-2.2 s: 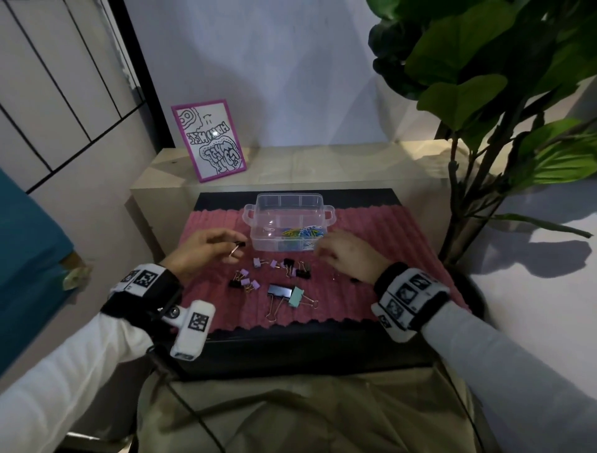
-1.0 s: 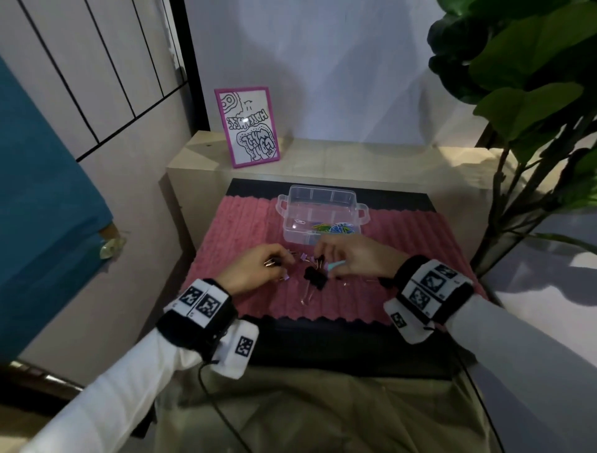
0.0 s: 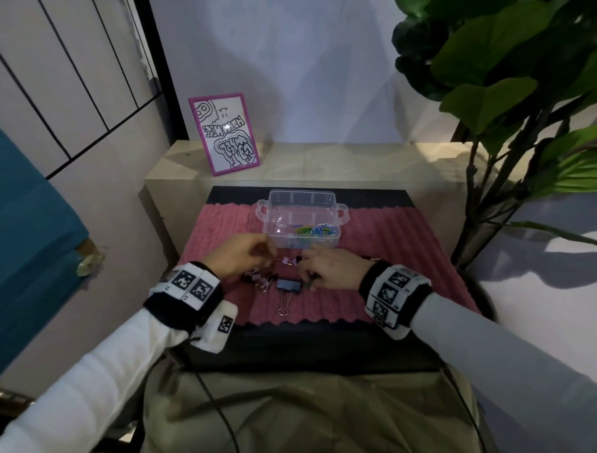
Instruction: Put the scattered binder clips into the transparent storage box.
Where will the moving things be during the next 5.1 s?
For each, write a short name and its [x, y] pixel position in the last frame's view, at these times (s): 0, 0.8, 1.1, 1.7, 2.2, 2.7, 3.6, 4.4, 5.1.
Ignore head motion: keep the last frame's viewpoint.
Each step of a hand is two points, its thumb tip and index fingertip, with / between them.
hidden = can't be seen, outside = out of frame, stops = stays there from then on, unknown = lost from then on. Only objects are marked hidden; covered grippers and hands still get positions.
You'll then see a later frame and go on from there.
large black binder clip: [288, 286] [297, 288] [297, 287] [159, 277] [160, 308] [194, 246] [184, 272] [297, 195] [294, 206]
mint green binder clip: hidden [347, 264] [347, 264] [347, 264] [347, 264] [347, 264] [347, 264] [345, 267] [337, 194]
left hand: [266, 263]/[276, 255] [289, 300]/[296, 272] [297, 292]/[294, 278] [163, 281]/[175, 278] [164, 312]/[175, 308] [196, 247]/[203, 245] [185, 267]/[201, 267] [296, 198]/[296, 190] [237, 239]/[246, 227]
right hand: [310, 288]/[308, 279] [309, 296]/[304, 282] [307, 296]/[296, 282] [332, 213]/[318, 223] [311, 227]/[298, 227] [304, 251]/[300, 253] [311, 210]/[304, 212] [341, 277]/[341, 263] [338, 201]/[336, 199]

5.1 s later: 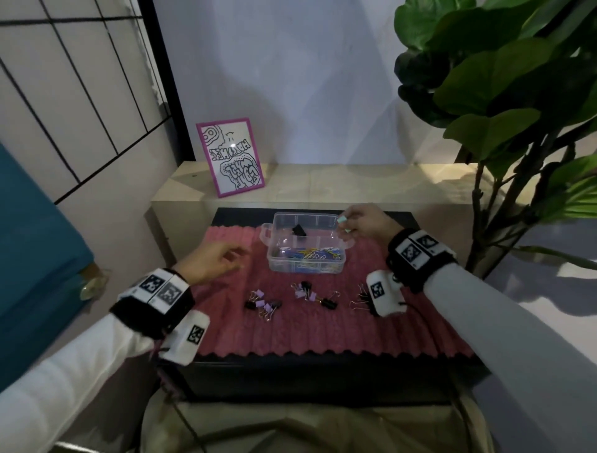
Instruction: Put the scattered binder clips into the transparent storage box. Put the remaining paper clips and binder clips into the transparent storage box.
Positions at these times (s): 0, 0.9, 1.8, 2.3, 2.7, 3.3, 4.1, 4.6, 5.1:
mint green binder clip: [342, 219] [314, 241] stops
medium black binder clip: hidden [378, 314] [319, 266] [300, 211] hidden hidden hidden hidden hidden
medium black binder clip: hidden hidden [389, 282] [394, 269] [338, 237] [310, 230] hidden hidden hidden
small black binder clip: [250, 305] [250, 305] [250, 305] [250, 305] [250, 305] [250, 305] [249, 286] [234, 273] [281, 214]
small black binder clips: hidden hidden [361, 299] [361, 299] [361, 299] [361, 299] [354, 300] [358, 295] [365, 284]
left hand: [242, 265]/[250, 252] [375, 328]/[383, 309] [307, 266]/[323, 256] [289, 218]/[302, 208] [232, 223]/[246, 212] [248, 313]/[267, 285] [249, 275]/[254, 281] [234, 255]/[249, 263] [277, 215]/[286, 209]
right hand: [343, 226]/[342, 224] [387, 270]/[381, 271] [386, 275]/[382, 273] [396, 272]/[390, 262] [341, 240]/[336, 229] [331, 234]/[324, 225] [351, 309]/[350, 301] [359, 299]/[355, 287] [374, 284]/[371, 284]

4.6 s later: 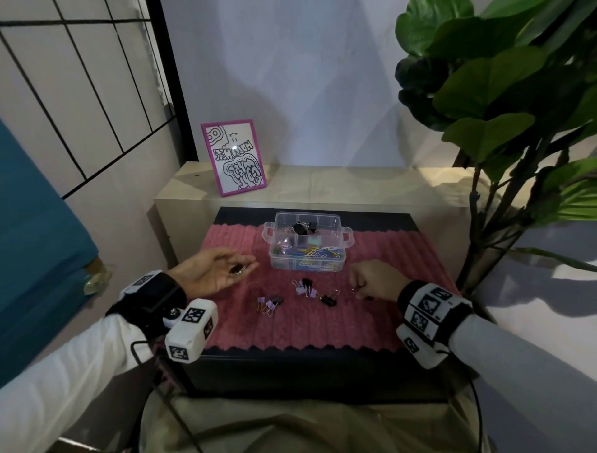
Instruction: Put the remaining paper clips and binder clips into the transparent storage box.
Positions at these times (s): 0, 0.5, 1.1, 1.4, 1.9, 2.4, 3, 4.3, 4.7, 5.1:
small black binder clip: [237, 269] [283, 213] hidden hidden hidden hidden hidden hidden hidden hidden
small black binder clips: [357, 292] [364, 282] [354, 277] [354, 284] [346, 252] [314, 226] hidden hidden hidden hidden
small black binder clip: [328, 301] [328, 301] [328, 301] [328, 301] [328, 301] [328, 301] [328, 301] [337, 283] [320, 220] [316, 220]
small purple binder clips: [266, 303] [266, 303] [266, 303] [266, 303] [272, 306] [265, 303] [256, 266] [214, 286] [191, 302] [183, 314]
left hand: [237, 251]/[251, 259] [279, 214]/[288, 208] [279, 219]/[286, 209] [267, 293]/[273, 280] [273, 317]/[278, 299] [269, 308]/[267, 300] [256, 258]/[257, 256] [215, 278]/[216, 272] [200, 297]/[195, 294] [200, 294]/[199, 292]
right hand: [358, 297]/[354, 285] [373, 282]/[370, 281] [340, 290]/[346, 279] [346, 283]/[349, 280] [336, 233]/[333, 238] [313, 208]/[313, 208] [370, 297]/[367, 284] [335, 290]/[335, 285] [320, 219]/[319, 217] [317, 222]/[312, 216]

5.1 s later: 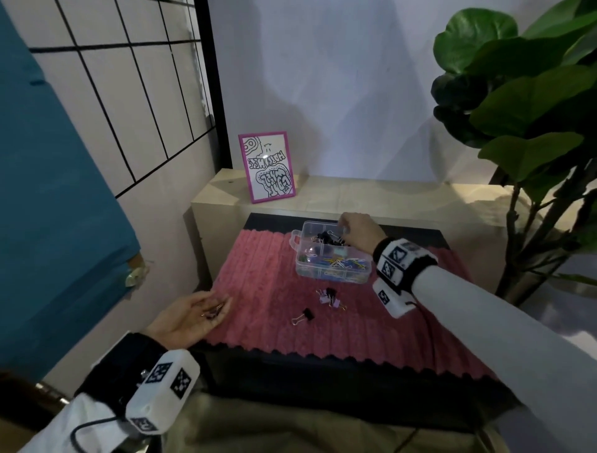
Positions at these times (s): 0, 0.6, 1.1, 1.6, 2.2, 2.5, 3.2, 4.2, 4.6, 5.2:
small purple binder clips: [214, 311] [282, 239] hidden hidden hidden hidden hidden hidden hidden hidden
small black binder clip: [308, 315] [308, 315] [308, 315] [308, 315] [308, 315] [312, 308] [292, 260] hidden hidden hidden
small purple binder clip: [325, 299] [332, 296] [347, 294] [383, 287] [359, 227] [347, 239] hidden hidden hidden hidden
small purple and black binder clips: [334, 298] [334, 298] [334, 298] [334, 298] [334, 298] [334, 298] [360, 310] [375, 238] [371, 239] [367, 239]
left hand: [229, 294]/[228, 292] [294, 241]/[303, 240] [328, 224]/[332, 227] [321, 230]/[327, 226] [301, 319]/[306, 300] [314, 325]/[313, 310] [298, 267]/[300, 266] [287, 251]/[288, 239] [297, 251]/[300, 255] [300, 244]/[296, 247]
right hand: [344, 233]/[339, 227] [331, 310]/[330, 303] [345, 303]/[341, 298] [377, 277]/[378, 278] [352, 225]/[353, 221] [346, 227]/[344, 228] [350, 321]/[350, 311] [367, 231]/[357, 231] [361, 226]/[353, 227] [365, 262]/[366, 269]

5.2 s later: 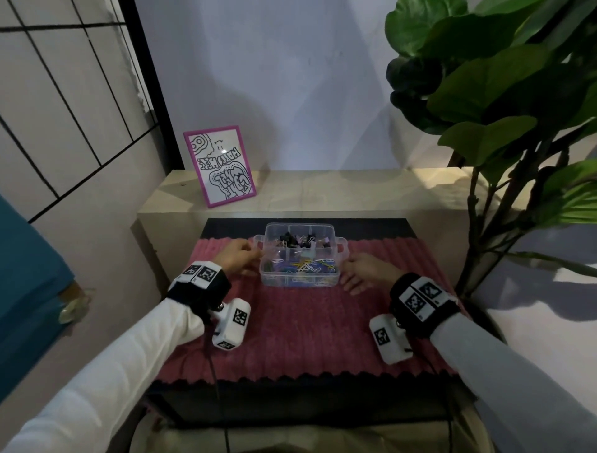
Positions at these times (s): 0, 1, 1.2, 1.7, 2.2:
transparent storage box: [299, 256] [307, 282] stops
left hand: [263, 251]/[259, 255] [255, 288]/[253, 275] [299, 316]/[314, 302] [269, 310]/[287, 302] [249, 319]/[263, 296]
right hand: [334, 264]/[335, 271] [371, 297]/[370, 293] [359, 332]/[342, 323] [351, 306]/[332, 284] [342, 317]/[319, 298]

